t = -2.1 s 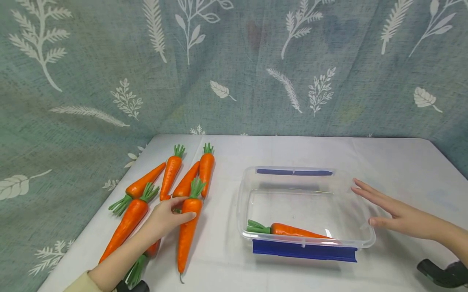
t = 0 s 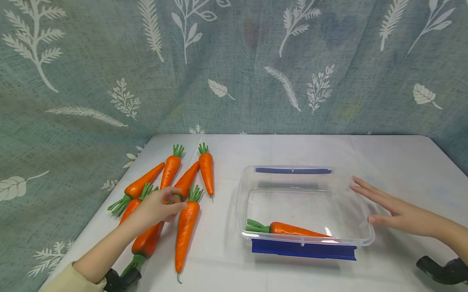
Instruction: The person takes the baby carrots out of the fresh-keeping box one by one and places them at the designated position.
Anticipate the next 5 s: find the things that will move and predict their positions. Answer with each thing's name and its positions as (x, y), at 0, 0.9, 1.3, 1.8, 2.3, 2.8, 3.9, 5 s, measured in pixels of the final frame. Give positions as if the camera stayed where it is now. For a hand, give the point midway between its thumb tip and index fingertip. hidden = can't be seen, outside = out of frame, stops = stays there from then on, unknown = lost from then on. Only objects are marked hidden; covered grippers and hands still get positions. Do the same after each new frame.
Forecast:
orange carrot with green top: (290, 231) (290, 231) (290, 231) (290, 231) (290, 231) (290, 231) (292, 231) (306, 203)
left hand: (176, 198) (209, 171) (237, 165) (272, 170) (303, 185) (302, 212) (289, 235) (301, 200)

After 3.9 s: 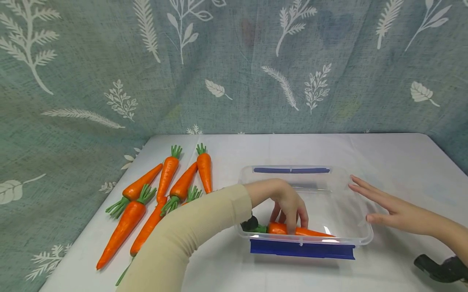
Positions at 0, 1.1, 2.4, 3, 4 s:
orange carrot with green top: (290, 231) (304, 203) (211, 187) (210, 218) (209, 221)
left hand: (287, 235) (299, 200) (202, 180) (202, 210) (200, 212)

